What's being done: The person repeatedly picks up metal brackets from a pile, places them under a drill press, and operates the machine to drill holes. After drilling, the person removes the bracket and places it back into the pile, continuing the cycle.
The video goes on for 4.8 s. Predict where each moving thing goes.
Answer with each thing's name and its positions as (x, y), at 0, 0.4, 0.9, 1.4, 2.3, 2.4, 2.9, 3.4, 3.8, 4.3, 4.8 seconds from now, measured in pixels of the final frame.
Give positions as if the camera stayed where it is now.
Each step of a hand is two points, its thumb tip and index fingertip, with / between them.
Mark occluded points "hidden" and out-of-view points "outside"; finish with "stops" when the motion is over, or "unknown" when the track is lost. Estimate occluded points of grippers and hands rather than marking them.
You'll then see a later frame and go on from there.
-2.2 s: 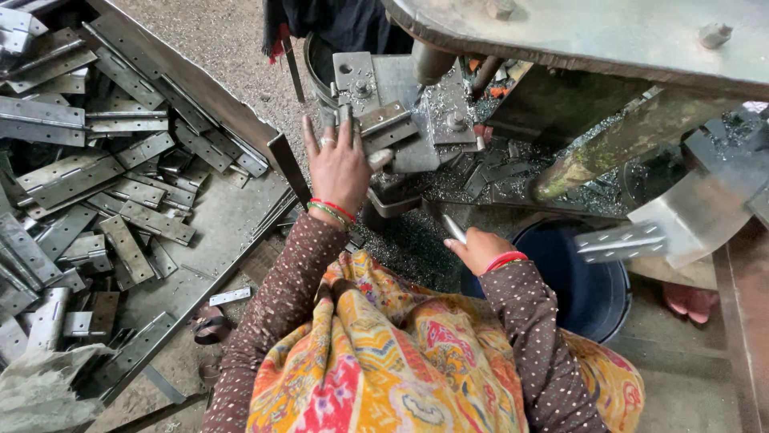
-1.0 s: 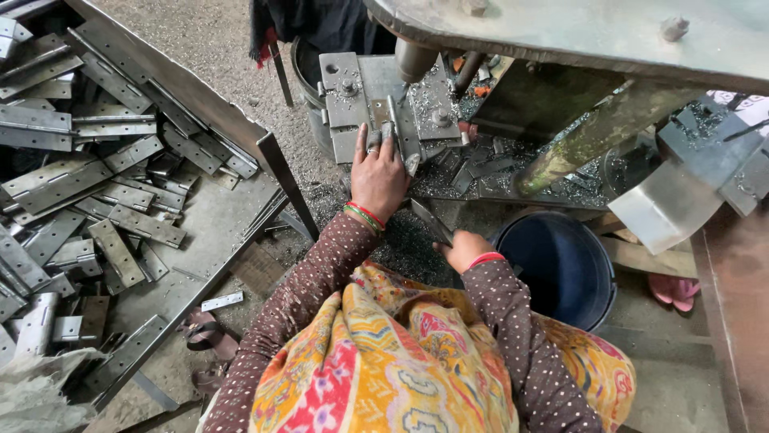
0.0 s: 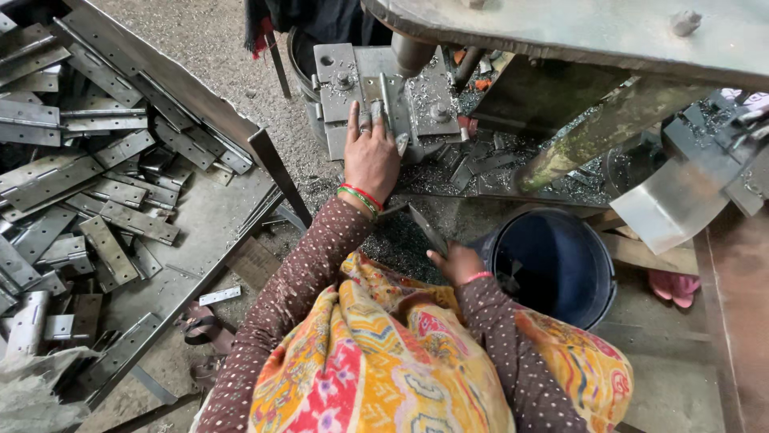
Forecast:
steel hinge with holes: (384, 103) (381, 103) (383, 87) (378, 75) (385, 72) stops
dark steel hinge with holes: (138, 223) (138, 223) (138, 223) (138, 223) (120, 218) (130, 218) (190, 179) (214, 165) (206, 177) (192, 202) (196, 206)
metal drill press lever handle: (430, 233) (432, 222) (429, 231) (431, 235) (441, 221) stops
left hand: (385, 140)/(383, 120) (382, 150)/(381, 138) (386, 137)/(384, 126) (375, 118)/(376, 119) (171, 223)/(127, 224) (158, 230)/(123, 233) (168, 201)/(149, 184) (195, 186)/(182, 158) (190, 199)/(180, 171) (180, 208)/(177, 191) (192, 195)/(187, 180)
right hand: (431, 250)/(450, 250) (430, 247)/(453, 241) (429, 250)/(448, 248) (432, 253)/(447, 251) (440, 243)/(464, 246) (441, 242)/(465, 244) (441, 247)/(465, 249) (441, 245)/(464, 247) stops

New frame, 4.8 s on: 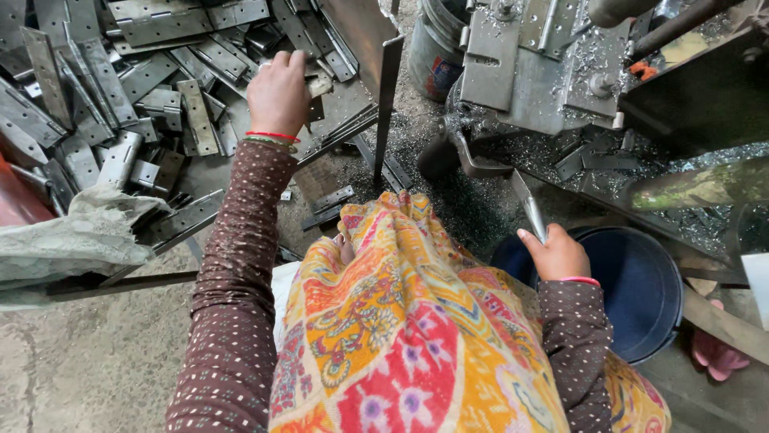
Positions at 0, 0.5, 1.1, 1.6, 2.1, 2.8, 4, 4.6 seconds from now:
dark steel hinge with holes: (309, 94) (298, 95) (294, 71) (302, 81) (310, 66) (300, 84) (292, 96) (542, 71)
left hand: (298, 82)/(299, 64) (276, 106)/(275, 69) (273, 94)/(271, 62) (279, 101)/(288, 74) (292, 91)/(294, 72) (278, 108)/(252, 65) (277, 107)/(258, 72) (513, 49)/(515, 3)

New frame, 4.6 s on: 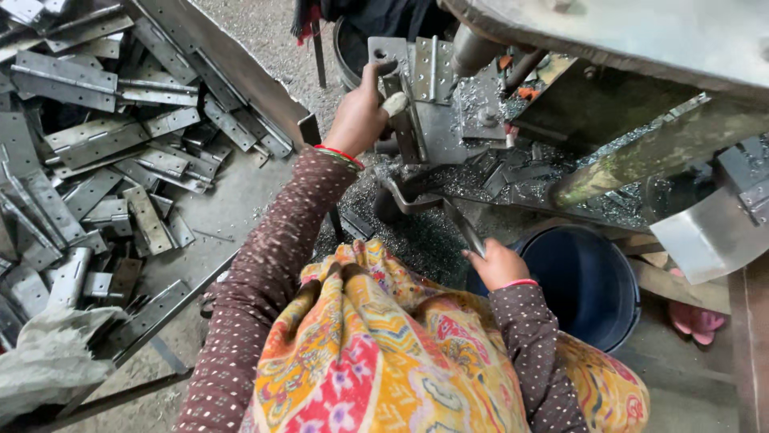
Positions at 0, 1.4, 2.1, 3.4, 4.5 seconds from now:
dark steel hinge with holes: (405, 118) (433, 127) (429, 104) (428, 91) (438, 112)
metal drill press lever handle: (464, 229) (461, 225) (456, 231) (451, 239) (459, 216)
left hand: (396, 99)/(385, 65) (447, 149)/(436, 110) (427, 129)/(427, 99) (429, 127)/(423, 110) (436, 161)/(432, 152)
right hand: (466, 253)/(486, 255) (462, 252)/(479, 251) (459, 252)/(480, 254) (451, 256)/(466, 254) (471, 230)/(490, 238)

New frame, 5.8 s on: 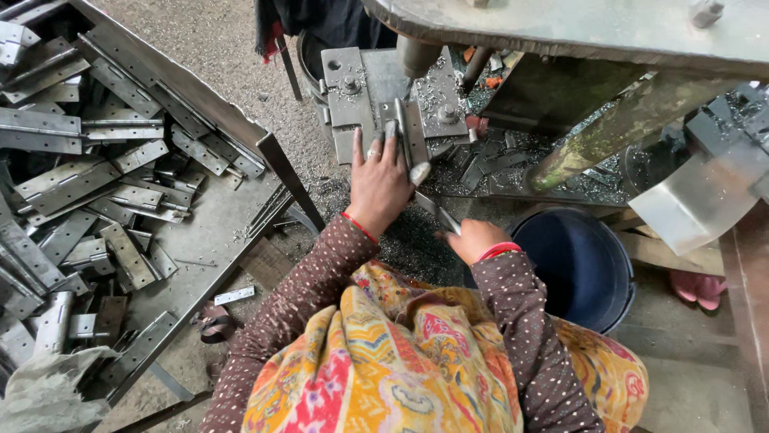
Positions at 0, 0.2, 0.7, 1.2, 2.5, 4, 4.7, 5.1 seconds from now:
dark steel hinge with holes: (402, 135) (402, 123) (396, 124) (392, 115) (389, 92) (389, 72) stops
brownish steel hinge with holes: (126, 254) (126, 254) (126, 254) (126, 254) (126, 254) (126, 254) (108, 245) (134, 250)
left hand: (412, 175)/(397, 139) (405, 160)/(393, 127) (402, 165)/(393, 131) (392, 149)/(384, 122) (391, 130)/(387, 107) (389, 126)/(389, 131) (130, 257)/(103, 251) (159, 267)/(116, 269)
right hand: (441, 237)/(466, 240) (439, 244)/(461, 245) (438, 241)/(459, 241) (437, 239)/(460, 239) (440, 236)/(463, 236) (448, 254)/(465, 252) (446, 245)/(473, 254) (445, 242)/(471, 249)

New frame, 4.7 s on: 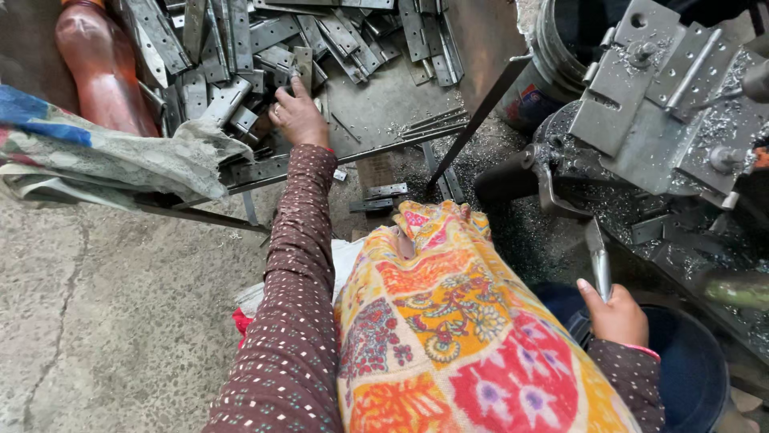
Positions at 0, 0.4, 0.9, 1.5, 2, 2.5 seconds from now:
brownish steel hinge with holes: (302, 72) (315, 90) (318, 101) (726, 129) (705, 176) (711, 167)
metal drill press lever handle: (597, 256) (596, 255) (596, 264) (598, 268) (600, 262) (572, 265)
left hand: (301, 93)/(288, 73) (315, 117)/(286, 95) (309, 112)/(293, 97) (621, 131)/(624, 97) (626, 200)/(649, 160) (617, 189)/(644, 151)
right hand: (580, 285)/(597, 312) (580, 281)/(598, 305) (580, 287)/(598, 303) (580, 290)/(599, 307) (584, 292)/(608, 301) (560, 289)/(576, 299)

